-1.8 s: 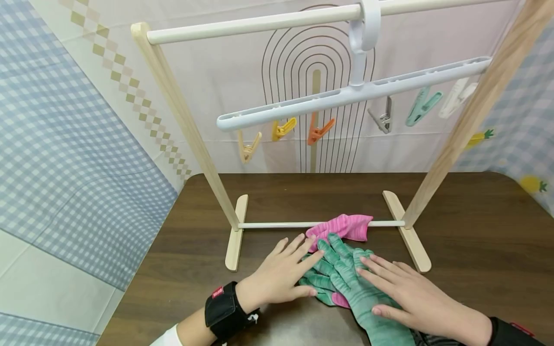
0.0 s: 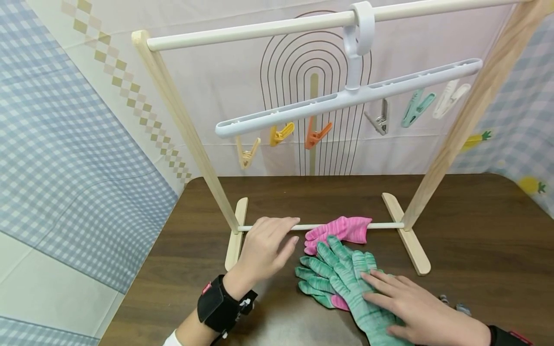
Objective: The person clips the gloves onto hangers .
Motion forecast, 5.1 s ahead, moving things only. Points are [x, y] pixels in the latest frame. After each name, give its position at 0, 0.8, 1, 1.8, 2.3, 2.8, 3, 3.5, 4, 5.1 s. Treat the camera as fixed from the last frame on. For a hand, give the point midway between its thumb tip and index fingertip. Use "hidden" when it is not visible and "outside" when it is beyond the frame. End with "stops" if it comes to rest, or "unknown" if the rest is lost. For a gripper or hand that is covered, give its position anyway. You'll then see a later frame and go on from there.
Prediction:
left hand: [300, 228] [269, 209] [262, 204] [242, 189] [238, 176] [239, 163] [240, 157] [242, 151] stops
right hand: [373, 315] [374, 320] [373, 321] [373, 327] [372, 326] [372, 326] [373, 326] [372, 326] [366, 328] [363, 335]

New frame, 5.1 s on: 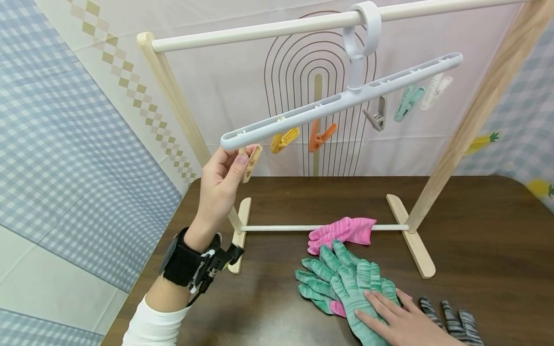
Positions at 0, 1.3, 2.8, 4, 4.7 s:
green knit glove: [362, 300] [360, 299] [360, 300] [352, 290] [349, 288]
beige clothespin: [251, 163] [251, 168] [255, 172] [270, 188] [275, 193]
left hand: [250, 150] [253, 154] [259, 157] [274, 183] [278, 186]
right hand: [366, 336] [367, 318] [375, 313] [359, 297] [353, 280]

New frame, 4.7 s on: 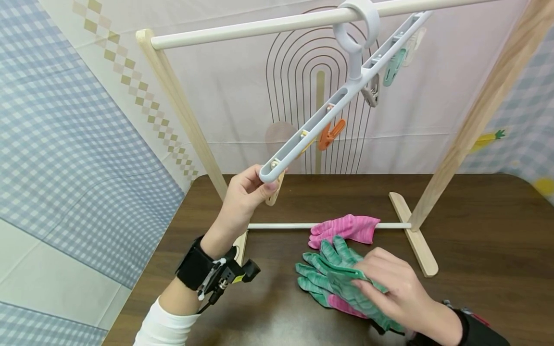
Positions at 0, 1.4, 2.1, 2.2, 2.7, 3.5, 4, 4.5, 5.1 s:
green knit glove: [351, 286] [333, 266] [325, 262] [323, 261] [320, 255] [315, 249] [315, 249] [313, 248] [312, 245]
beige clothespin: [275, 190] [280, 193] [281, 194] [281, 194] [285, 197] [290, 199] [293, 201] stops
left hand: [279, 183] [283, 182] [284, 174] [284, 174] [288, 177] [295, 181] [299, 184] stops
right hand: [355, 278] [339, 258] [330, 249] [329, 248] [325, 241] [317, 230] [316, 227] [315, 224] [310, 221]

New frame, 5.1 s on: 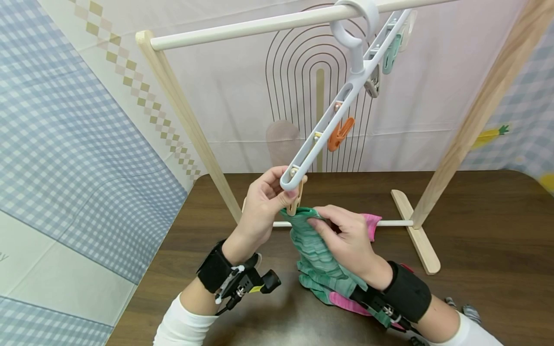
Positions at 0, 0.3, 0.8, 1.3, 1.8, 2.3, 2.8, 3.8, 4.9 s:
white plastic clip hanger: [357, 80] [357, 80] [357, 81] [358, 83] [358, 85] [357, 86] [356, 88] stops
green knit glove: [313, 242] [311, 241] [307, 241] [306, 240] [303, 234] [300, 227] [299, 220] [281, 216] [271, 211]
beige clothespin: [295, 199] [296, 198] [295, 197] [296, 195] [292, 188] [288, 182] [285, 176] [262, 164] [262, 164]
left hand: [300, 183] [299, 182] [297, 178] [294, 177] [290, 177] [287, 176] [285, 178] [263, 188] [251, 184]
right hand: [310, 218] [308, 218] [306, 222] [308, 224] [311, 227] [316, 231] [321, 233] [330, 239] [338, 252]

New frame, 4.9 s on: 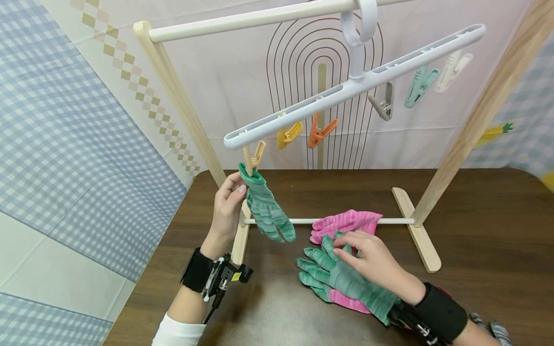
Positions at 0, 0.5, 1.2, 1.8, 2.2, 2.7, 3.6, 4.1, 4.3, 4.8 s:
left hand: [249, 181] [246, 182] [234, 181] [234, 193] [261, 201] [275, 182] [289, 170] [286, 155] [286, 149] [288, 133]
right hand: [336, 250] [336, 257] [337, 267] [337, 271] stops

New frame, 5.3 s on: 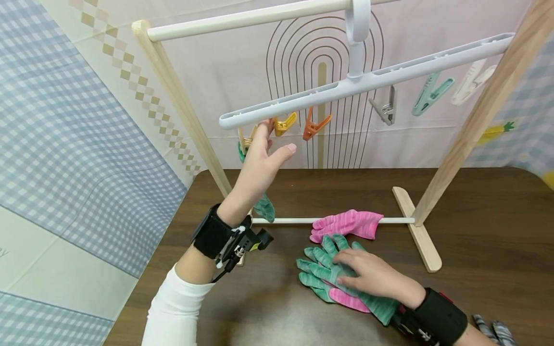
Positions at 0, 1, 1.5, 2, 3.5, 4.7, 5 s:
white plastic clip hanger: [355, 86] [355, 86] [354, 87] [347, 84] [333, 83] stops
yellow clothespin: [283, 125] [285, 134] [284, 137] [283, 143] [280, 153] stops
left hand: [287, 126] [285, 123] [282, 122] [281, 129] [278, 139] stops
right hand: [337, 272] [337, 273] [337, 273] [337, 273] [337, 274] [364, 223] [368, 222]

